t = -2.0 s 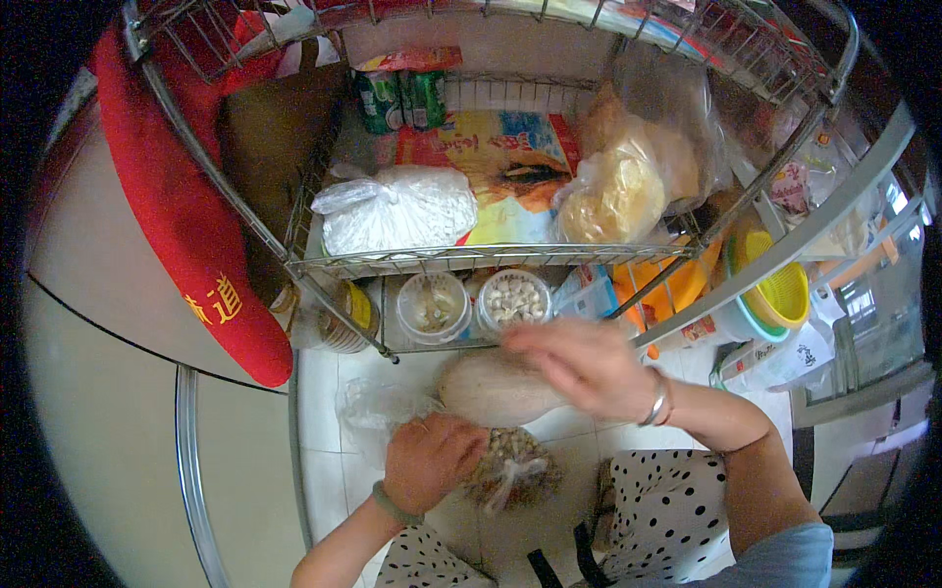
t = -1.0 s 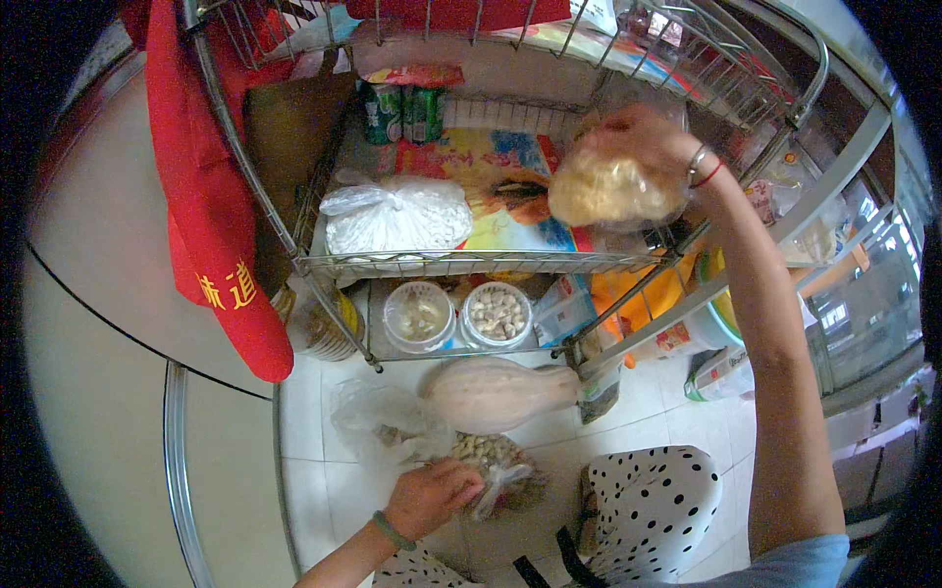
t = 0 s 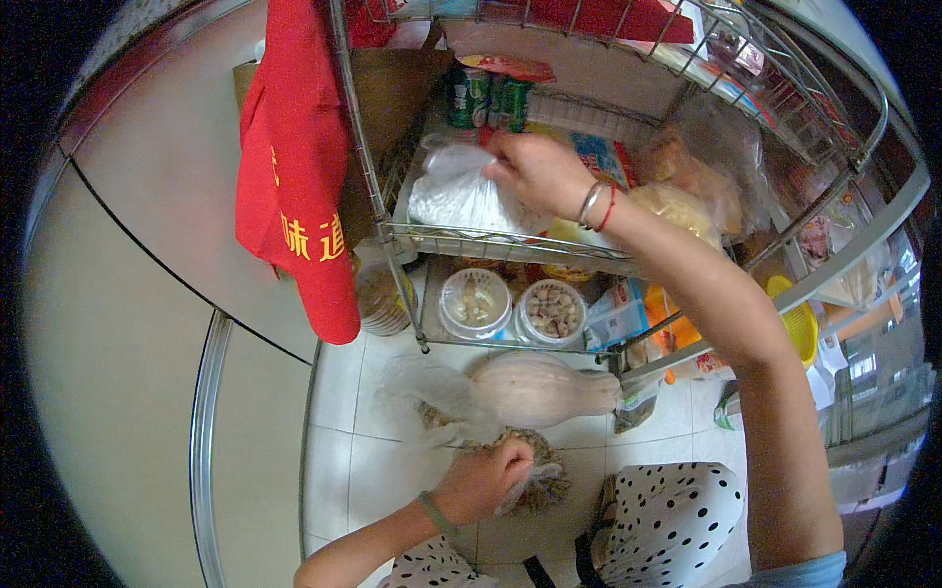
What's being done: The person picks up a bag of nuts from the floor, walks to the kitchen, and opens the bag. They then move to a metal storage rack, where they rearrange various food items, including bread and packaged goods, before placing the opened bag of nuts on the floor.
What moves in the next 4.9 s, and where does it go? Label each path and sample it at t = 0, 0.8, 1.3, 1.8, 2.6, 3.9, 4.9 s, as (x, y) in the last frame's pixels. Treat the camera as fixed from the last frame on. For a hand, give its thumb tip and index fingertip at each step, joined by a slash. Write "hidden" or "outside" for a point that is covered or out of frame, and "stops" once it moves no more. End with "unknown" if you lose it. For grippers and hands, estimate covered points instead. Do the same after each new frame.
knotted bag of white food: (468, 196) (541, 185) (580, 183) (580, 183) (580, 183) (552, 198) (552, 175)
small green vegetable scrap: hidden hidden hidden (428, 198) (481, 329) (505, 319) hidden
left hand: (528, 465)/(522, 458) (490, 430)/(490, 431) (460, 359)/(474, 367) (443, 351)/(458, 350) (464, 333)/(476, 329) (482, 323)/(505, 319) unknown
right hand: (484, 171)/(498, 160) (564, 156)/(567, 137) (433, 217)/(435, 211) (443, 200)/(443, 196) (494, 352)/(503, 329) (563, 163)/(562, 153) unknown

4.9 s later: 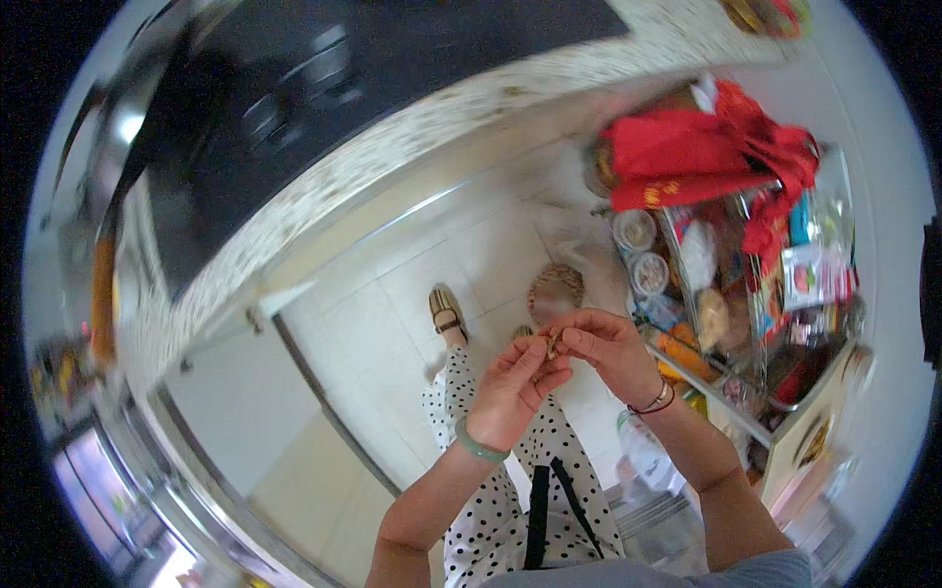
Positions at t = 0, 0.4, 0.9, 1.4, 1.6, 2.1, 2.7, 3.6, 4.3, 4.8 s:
small green vegetable scrap: (553, 344) (369, 496) outside hidden hidden hidden hidden hidden hidden hidden
pale green cleaning cloth: hidden hidden (185, 501) (185, 501) (185, 501) (185, 501) (207, 515) (487, 531) (683, 413) (720, 292)
left hand: (533, 347)/(547, 340) (355, 500)/(361, 491) outside outside outside outside (260, 548)/(259, 535) (455, 506)/(451, 480) (675, 434)/(669, 413) (707, 311)/(711, 307)
right hand: (570, 332)/(553, 327) (350, 483)/(357, 485) outside outside outside (249, 563)/(245, 559) (201, 508)/(205, 503) (489, 545)/(490, 525) (672, 415)/(683, 402) (728, 300)/(720, 290)

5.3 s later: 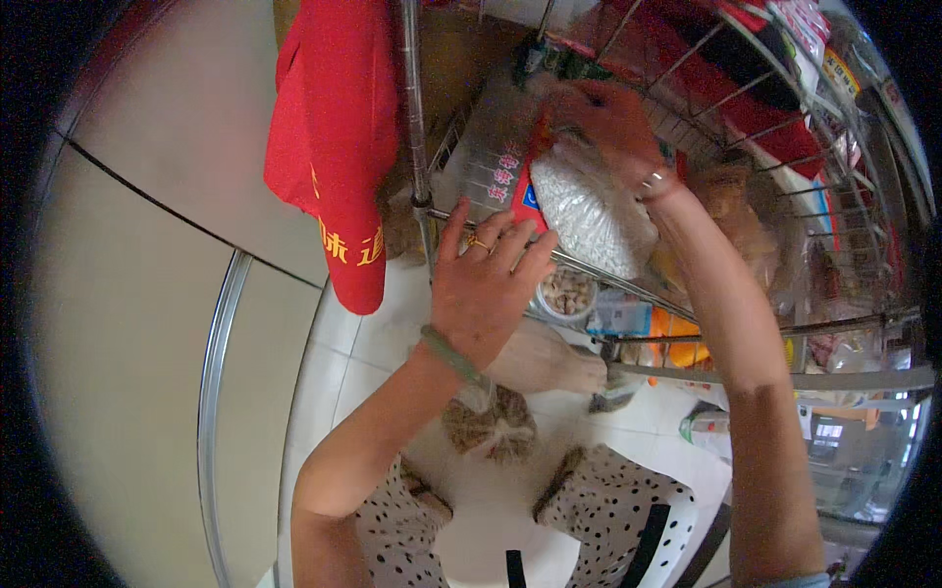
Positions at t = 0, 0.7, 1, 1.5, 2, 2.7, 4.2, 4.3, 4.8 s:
knotted bag of white food: (586, 210) (586, 210) (586, 210) (586, 210) (586, 210) (613, 233) stops
pale green cleaning cloth: (559, 125) (501, 129) (505, 153) (517, 121) (519, 203) (609, 112) (614, 166) (615, 166) hidden
left hand: (540, 270)/(551, 239) (528, 269)/(548, 238) (519, 269)/(543, 235) (536, 271)/(555, 242) (519, 266)/(545, 239) (596, 231)/(604, 193) (595, 246)/(593, 226) (601, 249)/(597, 228) (603, 248)/(596, 228)
right hand: (554, 104)/(555, 95) (514, 153)/(506, 141) (506, 154)/(502, 146) (523, 138)/(513, 130) (516, 209)/(494, 200) (619, 133)/(616, 124) (621, 181)/(612, 168) (624, 176)/(616, 167) (565, 128)/(574, 129)

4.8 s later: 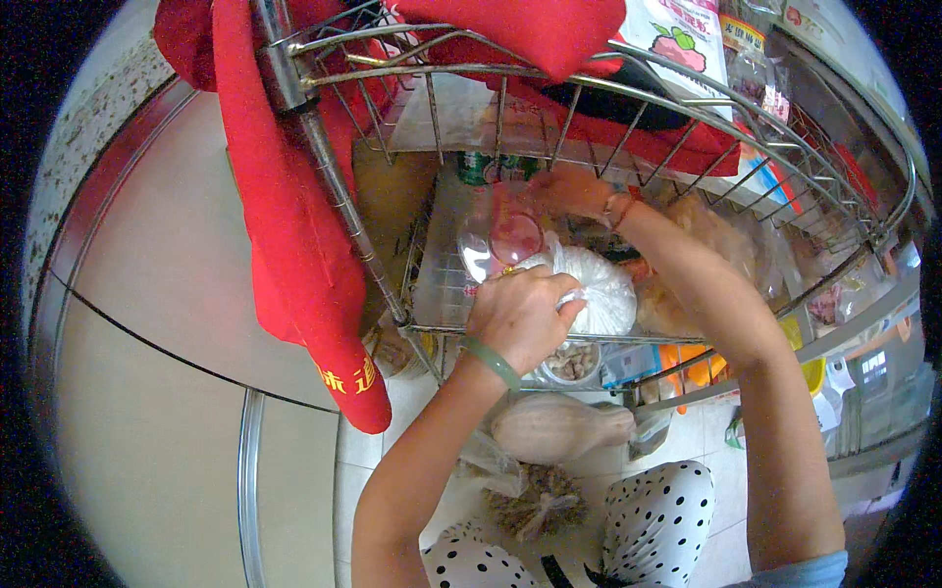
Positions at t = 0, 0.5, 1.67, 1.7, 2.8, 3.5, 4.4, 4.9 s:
knotted bag of white food: (586, 290) (591, 293) (591, 293) (591, 293) (591, 293) (590, 290) (502, 207) (506, 200)
pale green cleaning cloth: hidden hidden (586, 221) (586, 221) (586, 221) (563, 195) (582, 300) hidden
empty transparent plastic bag: (500, 228) (559, 205) (642, 440) (640, 441) hidden hidden hidden hidden
left hand: (583, 306)/(572, 290) (577, 277)/(563, 257) (599, 451)/(597, 450) (602, 452)/(601, 450) (611, 339)/(633, 310) (571, 303)/(564, 278) (465, 214)/(457, 203) (461, 216)/(455, 206)
right hand: (523, 202)/(532, 199) (627, 190)/(611, 181) (683, 442)/(673, 445) (683, 446)/(674, 450) (690, 370)/(681, 356) (582, 213)/(565, 196) (599, 300)/(567, 302) (502, 212)/(500, 195)

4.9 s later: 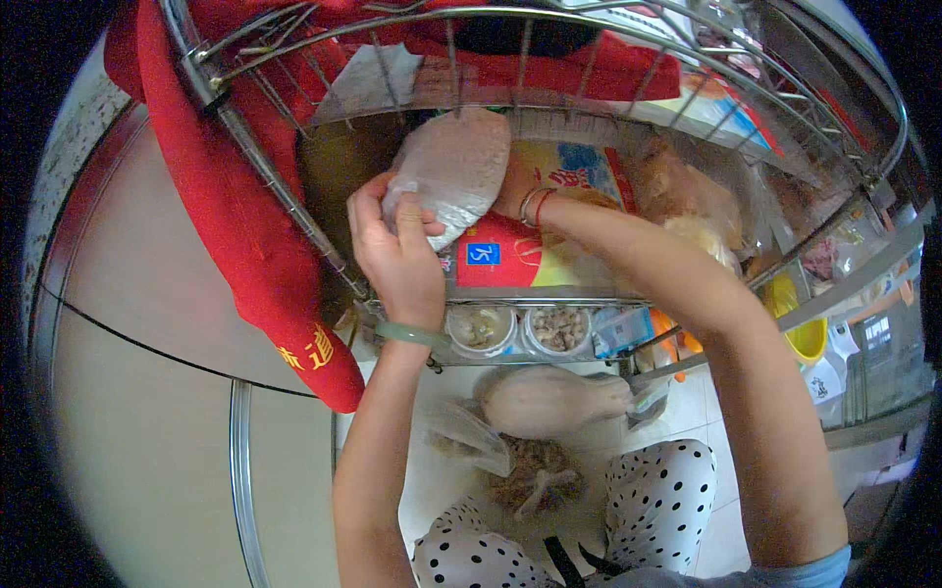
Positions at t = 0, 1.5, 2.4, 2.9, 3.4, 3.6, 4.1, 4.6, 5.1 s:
clear bag of pale yellow food: (699, 243) (699, 243) (699, 243) (699, 243) (699, 243) (699, 243) (699, 243) (699, 243) (665, 271)
knotted bag of white food: (452, 172) (460, 196) (463, 211) (479, 244) (481, 260) (481, 260) (480, 261) (484, 259) (494, 262)
pale green cleaning cloth: hidden (560, 275) (443, 292) (584, 276) (525, 197) (475, 169) (508, 211) (590, 280) (598, 271)
left hand: (407, 193)/(402, 184) (403, 189)/(406, 180) (390, 203)/(389, 188) (432, 217)/(433, 204) (440, 239)/(439, 226) (458, 244)/(453, 240) (454, 250)/(444, 257) (456, 242)/(443, 250) (474, 246)/(478, 224)
right hand: (463, 186)/(461, 170) (571, 287)/(528, 290) (470, 281)/(438, 284) (598, 275)/(576, 290) (549, 199)/(519, 196) (491, 178)/(461, 177) (530, 206)/(513, 215) (607, 265)/(585, 277) (661, 281)/(649, 231)

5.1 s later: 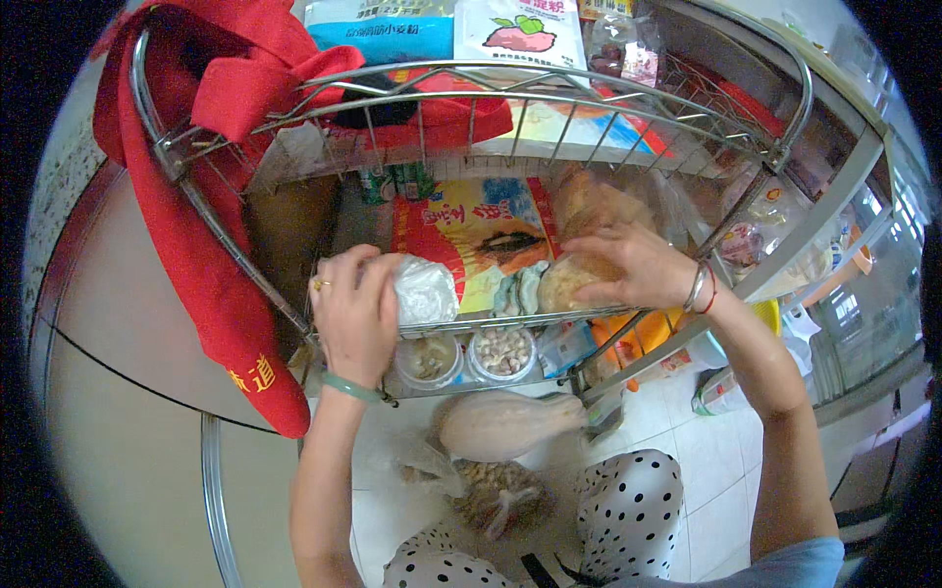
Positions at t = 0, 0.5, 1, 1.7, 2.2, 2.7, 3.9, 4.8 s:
clear bag of pale yellow food: (581, 284) (588, 277) (588, 277) (588, 277) (604, 270) (592, 254) (505, 219) (514, 215)
knotted bag of white food: (415, 290) (378, 296) stops
pale green cleaning cloth: (520, 291) (531, 299) hidden hidden (539, 273) (536, 282) (522, 294) (580, 290)
large clear bag of orange-brown food: (606, 203) (598, 200) (590, 191) (578, 187) (592, 203) stops
left hand: (398, 277)/(400, 256) (557, 304)/(537, 260) (551, 292)/(533, 268) (552, 294)/(535, 277) (542, 287)/(527, 256) (533, 291)/(516, 262) (494, 247)/(459, 198) (510, 246)/(465, 211)
right hand: (581, 294)/(567, 248) (576, 221)/(584, 178) (609, 189)/(615, 154) (591, 178)/(591, 149) (618, 265)/(599, 240) (618, 252)/(603, 230) (542, 303)/(513, 298) (597, 303)/(585, 287)

